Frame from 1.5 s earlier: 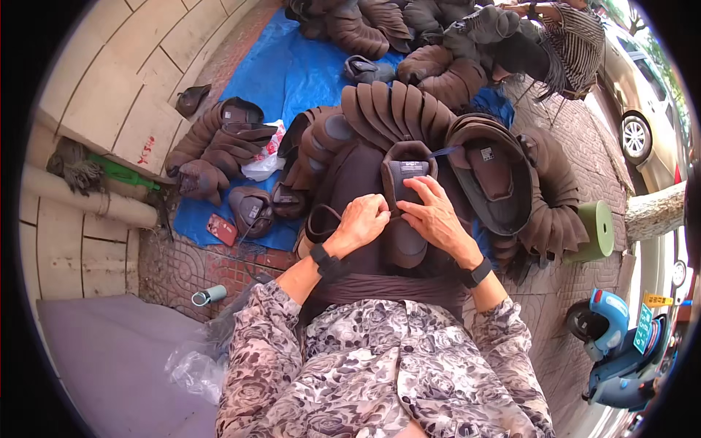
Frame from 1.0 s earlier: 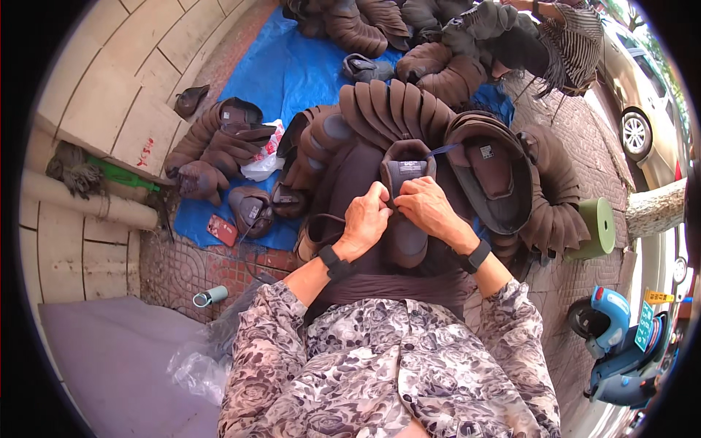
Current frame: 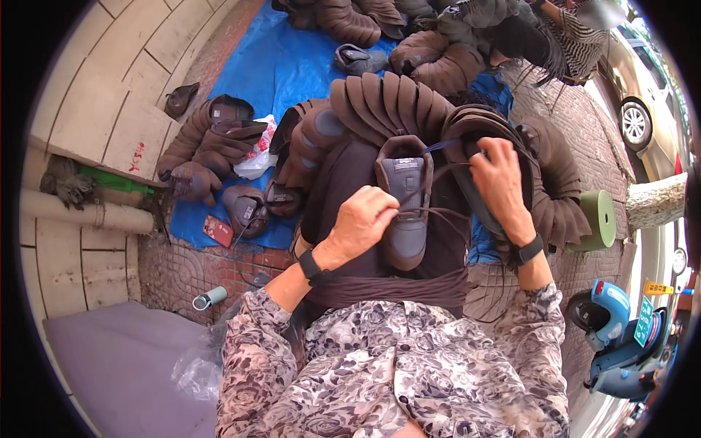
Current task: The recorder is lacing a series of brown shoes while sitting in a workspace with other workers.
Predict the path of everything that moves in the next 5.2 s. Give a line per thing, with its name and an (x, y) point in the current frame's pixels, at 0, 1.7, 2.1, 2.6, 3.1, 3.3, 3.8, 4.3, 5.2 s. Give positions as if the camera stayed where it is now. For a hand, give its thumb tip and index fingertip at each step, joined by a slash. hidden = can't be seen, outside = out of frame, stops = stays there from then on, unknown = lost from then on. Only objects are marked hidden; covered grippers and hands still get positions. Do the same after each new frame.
brown shoelace: (422, 208) (413, 209) (411, 210) (398, 207) (408, 208) stops
left hand: (393, 209)/(393, 205) (356, 190)/(355, 157) (378, 208)/(374, 198) (285, 188)/(285, 170) (392, 209)/(379, 208) (383, 206)/(370, 206) (328, 214)/(328, 215) (199, 237)/(199, 232) (368, 159)/(373, 155)
right hand: (477, 168)/(475, 158) (438, 239)/(441, 210) (464, 197)/(454, 180) (451, 196)/(450, 175) (437, 199)/(441, 195) (436, 201)/(443, 199) (456, 206)/(461, 204) (582, 237)/(578, 233) (471, 209)/(472, 200)

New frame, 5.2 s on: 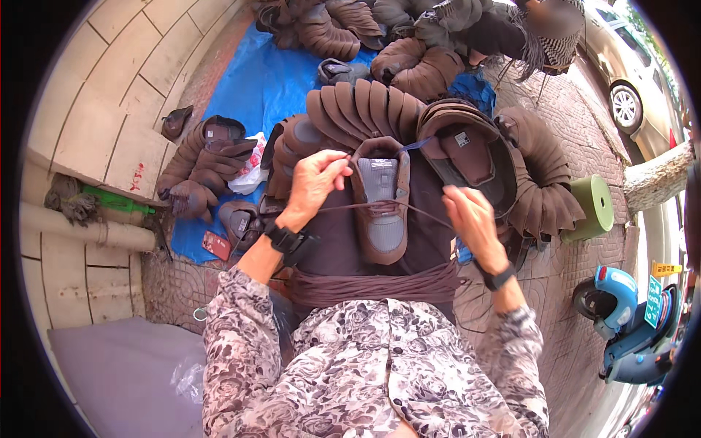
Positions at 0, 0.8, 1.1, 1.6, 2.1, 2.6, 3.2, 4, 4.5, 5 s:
brown shoelace: (382, 206) (397, 204) (397, 203) (372, 210) (368, 207) (391, 197) (395, 203) (382, 203) (370, 196) (381, 196)
left hand: (343, 162)/(348, 158) (394, 184)/(395, 186) (399, 188)/(400, 190) (362, 207)/(361, 210) (360, 199)/(356, 201) (371, 205)/(369, 202) (393, 196)/(390, 193) (345, 197)/(353, 169) (252, 168)/(249, 161) (346, 196)/(362, 187)
right hand: (449, 202)/(448, 192) (411, 201)/(411, 202) (407, 196)/(408, 202) (387, 207)/(383, 192) (380, 212)/(370, 197) (441, 151)/(443, 151) (405, 186)/(404, 195) (417, 249)/(413, 207) (416, 208)/(406, 188) (430, 172)/(431, 164)

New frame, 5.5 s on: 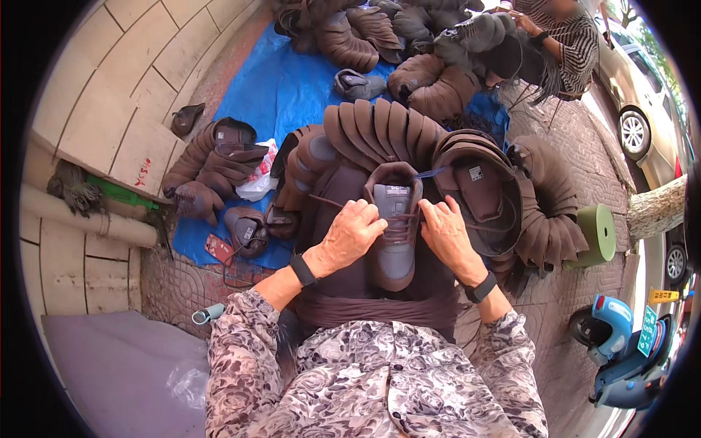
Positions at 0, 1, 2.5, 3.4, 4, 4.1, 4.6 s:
brown and grey shoe upper: (393, 226) (377, 228) (392, 225) stops
brown shoelace: (396, 221) (381, 236) (396, 222) (393, 224) (393, 221) (394, 220) (403, 223)
left hand: (379, 233)/(382, 229) (370, 254)/(365, 251) (376, 211)/(385, 197) (244, 240)/(245, 235) (309, 172)/(310, 161) (333, 173)/(336, 167) (410, 198)/(411, 199)
right hand: (427, 222)/(421, 207) (398, 232)/(397, 224) (422, 208)/(427, 216) (563, 234)/(560, 224) (428, 216)/(426, 214) (423, 216)/(423, 219) (423, 216)/(424, 221)

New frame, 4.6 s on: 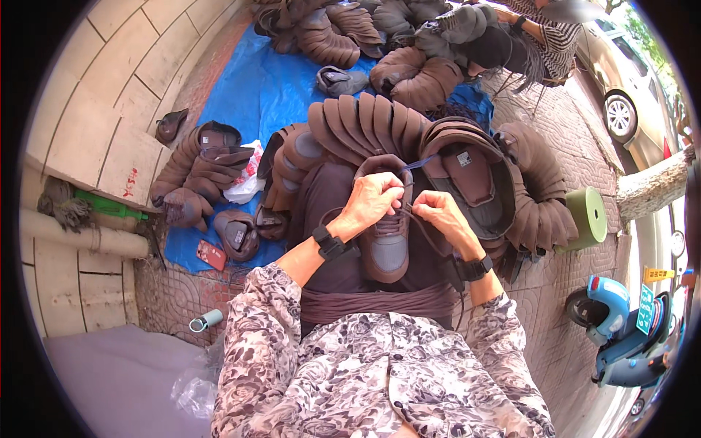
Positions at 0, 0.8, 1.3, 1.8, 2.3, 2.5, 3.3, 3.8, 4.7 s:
brown shoelace: (394, 216) (369, 226) (370, 225) (369, 222) (398, 212) (396, 218) (383, 219) (384, 221) (379, 225)
left hand: (400, 190)/(401, 192) (356, 212)/(354, 212) (358, 210)/(354, 210) (358, 207)/(357, 207) (394, 202)/(397, 199) (392, 200)/(396, 193) (372, 198)/(368, 195) (389, 185)/(385, 177) (387, 180)/(386, 174)
right hand: (414, 208)/(415, 213) (386, 213)/(385, 197) (382, 219)/(377, 201) (379, 209)/(375, 200) (428, 189)/(424, 183) (414, 208)/(401, 180) (388, 211)/(386, 198) (402, 216)/(401, 209) (392, 207)/(393, 201)

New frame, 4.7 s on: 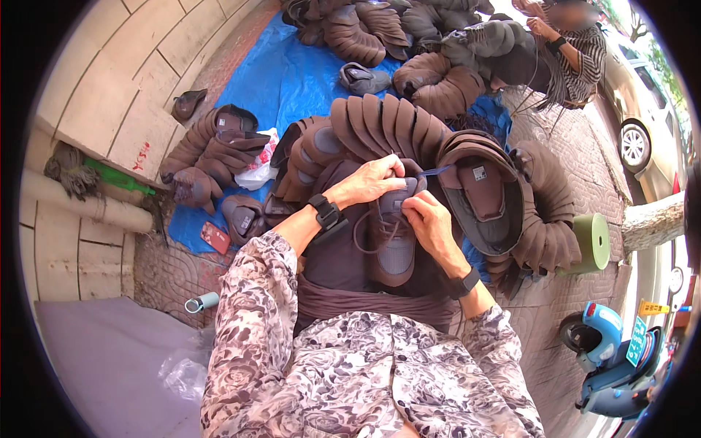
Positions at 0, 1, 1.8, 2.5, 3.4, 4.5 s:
left hand: (401, 184)/(401, 177) (394, 172)/(397, 167) (382, 203)/(380, 200) (389, 205)/(386, 201) (398, 199)/(410, 170) (390, 210)/(390, 205)
right hand: (404, 211)/(405, 205) (360, 263)/(359, 255) (403, 225)/(411, 226) (403, 230)/(410, 228) (412, 211)/(412, 197) (421, 203)/(416, 185)

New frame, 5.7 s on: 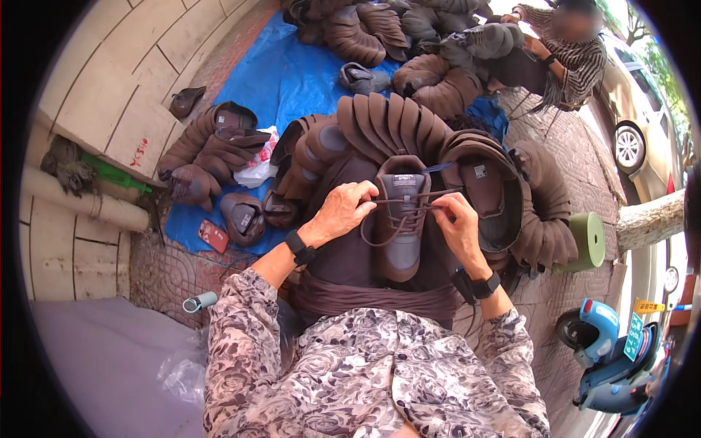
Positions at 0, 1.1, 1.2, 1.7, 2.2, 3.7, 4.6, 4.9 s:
left hand: (371, 206)/(373, 193) (363, 206)/(360, 197) (328, 201)/(324, 192) (358, 191)/(356, 170) (382, 196)/(379, 192) (372, 169)/(372, 148) (419, 186)/(419, 187) (414, 186)/(417, 188)
right hand: (435, 212)/(434, 204) (422, 200)/(429, 207) (421, 199)/(429, 204) (413, 201)/(415, 196) (483, 202)/(490, 192) (428, 209)/(432, 189) (425, 201)/(427, 196) (421, 201)/(422, 200)

